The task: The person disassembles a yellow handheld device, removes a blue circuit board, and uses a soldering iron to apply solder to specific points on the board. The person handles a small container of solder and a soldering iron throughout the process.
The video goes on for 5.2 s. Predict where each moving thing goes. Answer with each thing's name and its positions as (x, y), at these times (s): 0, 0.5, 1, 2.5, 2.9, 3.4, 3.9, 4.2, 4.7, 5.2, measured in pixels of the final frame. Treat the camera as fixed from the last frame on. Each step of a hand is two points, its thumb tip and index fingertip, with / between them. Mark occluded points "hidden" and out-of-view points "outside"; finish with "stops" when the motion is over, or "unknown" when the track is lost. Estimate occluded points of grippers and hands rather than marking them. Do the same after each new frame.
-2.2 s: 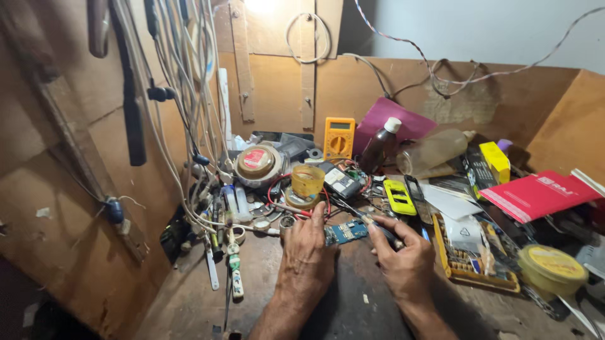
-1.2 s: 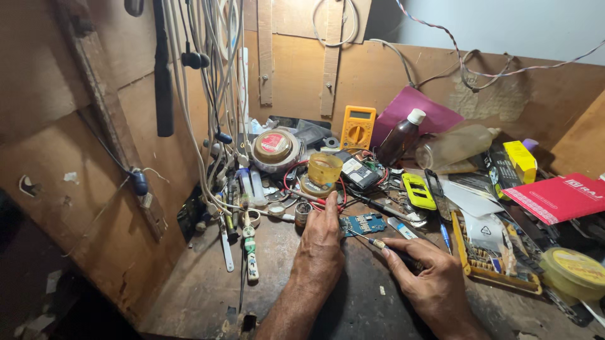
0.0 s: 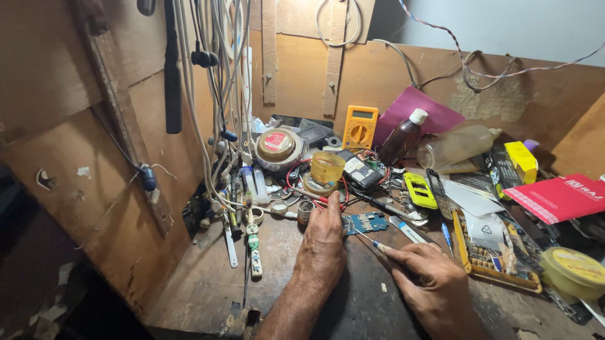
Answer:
screwdriver with dark handle and blue band: (389, 252) (387, 252) (389, 250) (388, 252) (391, 249) (389, 251) (416, 246) (422, 242) (420, 245) (395, 252)
left hand: (333, 234)/(331, 192) (335, 230)/(331, 193) (336, 230)/(333, 193) (336, 231)/(335, 194) (336, 231)/(335, 195) (336, 232)/(336, 196) (348, 233)/(341, 191) (355, 238)/(343, 195) (337, 225)/(333, 191) (293, 228)/(285, 202)
right hand: (393, 271)/(389, 248) (390, 266)/(386, 245) (395, 265)/(391, 246) (389, 261)/(387, 244) (394, 261)/(391, 244) (392, 260)/(389, 244) (411, 250)/(416, 236) (419, 242)/(426, 230) (414, 246)/(424, 237) (392, 258)/(399, 246)

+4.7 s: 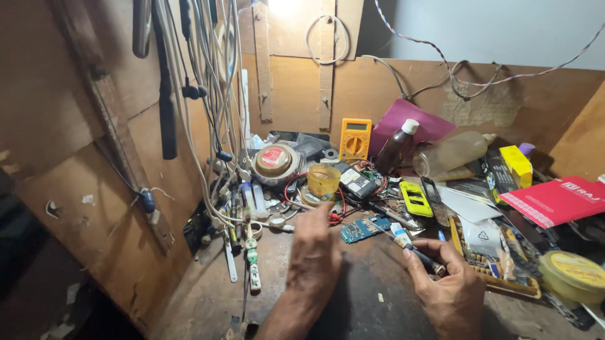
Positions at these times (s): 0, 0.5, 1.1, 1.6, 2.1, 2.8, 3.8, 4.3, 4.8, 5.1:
screwdriver with dark handle and blue band: (414, 250) (391, 258) (400, 260) (431, 254) (432, 264) (419, 270) (425, 253) stops
small round container cap: (276, 221) hidden hidden hidden (386, 249) (387, 251) hidden hidden (306, 214) (305, 215)
left hand: (333, 234)/(327, 201) (292, 237)/(283, 213) (285, 220)/(277, 199) (353, 238)/(341, 212) (386, 245)/(375, 233) (317, 231)/(293, 217) (310, 230)/(296, 219) (310, 230)/(297, 220) (313, 232)/(302, 223) (314, 231)/(302, 223)
right hand: (408, 252)/(417, 243) (387, 264)/(394, 252) (396, 264)/(401, 250) (434, 262)/(440, 254) (390, 267)/(395, 241) (383, 266)/(387, 239) (307, 230)/(298, 221) (310, 224)/(304, 215) (318, 170)/(316, 166) (310, 144)/(317, 128)

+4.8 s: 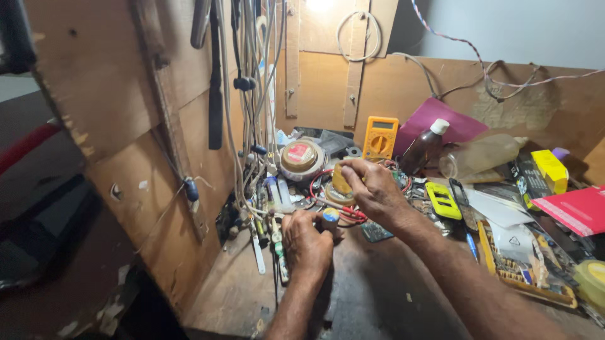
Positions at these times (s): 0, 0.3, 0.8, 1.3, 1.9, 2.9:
blue circuit board: (377, 231) (377, 231) (377, 231) (377, 231) (377, 231) (405, 232)
left hand: (337, 233)/(326, 223) (339, 232)/(326, 223) (325, 235)/(321, 219) (323, 229)/(318, 218) (323, 230)/(311, 212) (385, 250)/(372, 212)
right hand: (346, 171)/(343, 167) (338, 146)/(345, 129) (320, 169)/(324, 162) (330, 229)/(328, 221) (378, 217)/(374, 194) (433, 229)/(433, 223)

